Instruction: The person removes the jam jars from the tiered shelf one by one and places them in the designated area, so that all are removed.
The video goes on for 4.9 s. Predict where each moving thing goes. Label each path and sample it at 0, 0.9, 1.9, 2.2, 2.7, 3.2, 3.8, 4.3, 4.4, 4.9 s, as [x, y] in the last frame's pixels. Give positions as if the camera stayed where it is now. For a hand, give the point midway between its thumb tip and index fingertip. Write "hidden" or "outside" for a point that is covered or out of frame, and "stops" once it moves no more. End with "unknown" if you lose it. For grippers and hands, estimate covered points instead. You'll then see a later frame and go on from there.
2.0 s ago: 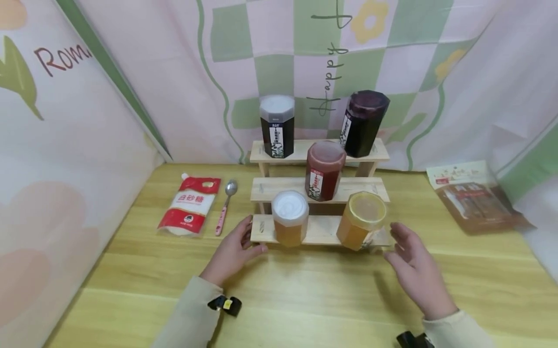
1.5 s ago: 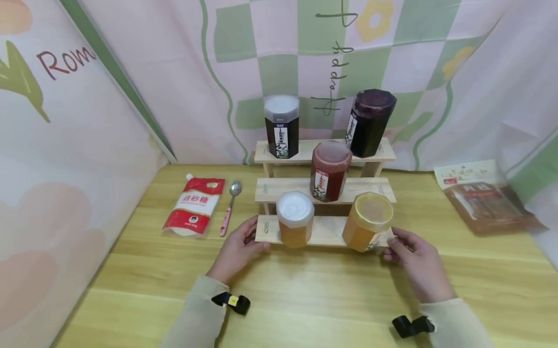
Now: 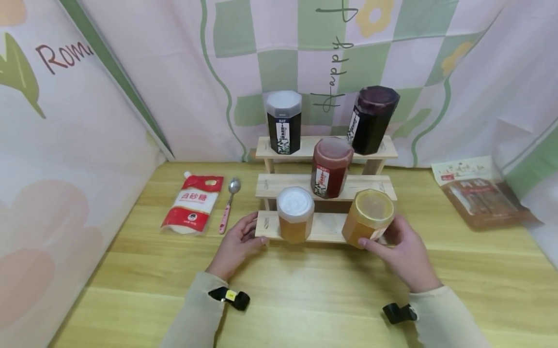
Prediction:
yellow jam jar with yellowish lid: [369, 217] [388, 224] [423, 205] [419, 199] [412, 189] stops
right hand: [379, 225] [396, 230] [430, 205] [425, 199] [422, 192] [420, 193] [432, 193] [436, 196] [434, 196] [406, 203]

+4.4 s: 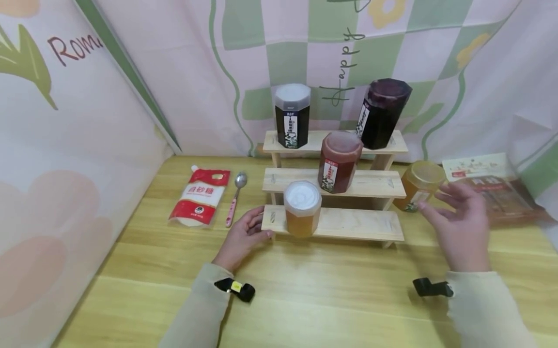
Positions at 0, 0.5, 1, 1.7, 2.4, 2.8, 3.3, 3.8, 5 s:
amber jam jar with white lid: [303, 209] [303, 209] [303, 209] [303, 209] [303, 208] [303, 208] [303, 208] [304, 210] [338, 208]
right hand: [445, 193] [416, 200] [380, 207] [339, 215] [318, 220] [318, 220] [314, 217] [314, 218] [349, 218]

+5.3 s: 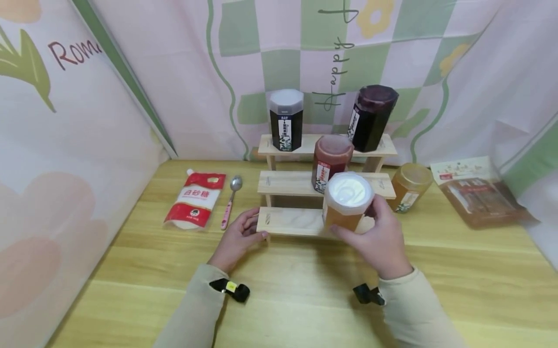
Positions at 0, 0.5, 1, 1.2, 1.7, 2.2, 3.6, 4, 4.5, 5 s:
amber jam jar with white lid: [346, 203] [380, 192] [411, 186] [421, 186] [452, 185] [461, 187] [449, 204] [447, 207] [449, 206] [454, 201]
right hand: [356, 212] [385, 197] [414, 192] [425, 190] [453, 188] [463, 191] [456, 206] [455, 209] [456, 208] [463, 210]

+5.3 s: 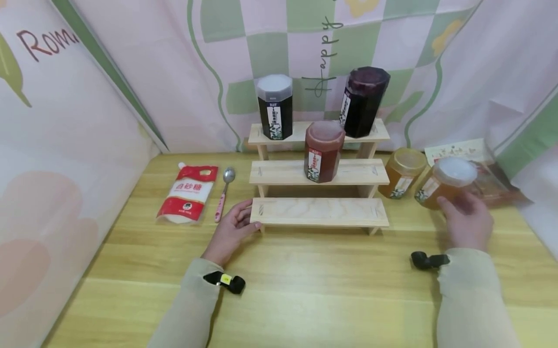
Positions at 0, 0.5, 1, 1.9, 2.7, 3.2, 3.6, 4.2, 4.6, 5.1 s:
amber jam jar with white lid: [446, 182] [437, 178] [435, 177] stops
right hand: [458, 193] [453, 191] [453, 191] [473, 178] [451, 169] [423, 165] [398, 156] [354, 155] [336, 155] [334, 152]

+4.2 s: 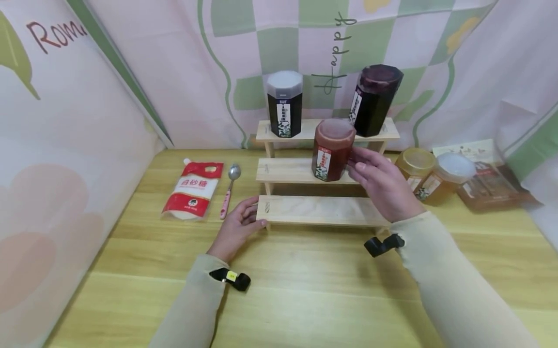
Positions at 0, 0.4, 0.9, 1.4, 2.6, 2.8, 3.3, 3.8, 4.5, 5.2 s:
red jam jar: [332, 150] [333, 150] [333, 151] [341, 161] [386, 184] [396, 183] [418, 182] [460, 182] [482, 192] [486, 199]
right hand: [364, 154] [345, 154] [343, 150] [348, 161] [390, 182] [399, 183] [419, 182] [463, 180] [483, 190] [485, 197]

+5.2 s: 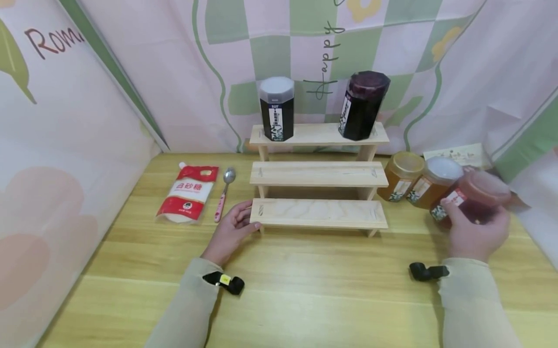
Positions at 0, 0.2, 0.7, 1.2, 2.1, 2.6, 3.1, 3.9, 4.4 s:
red jam jar: [470, 199] [468, 201] [464, 201] [462, 202] [461, 203] [458, 210] stops
right hand: [473, 198] [470, 201] [467, 204] [465, 202] [467, 203] [473, 197] [495, 186] [451, 135] [427, 108]

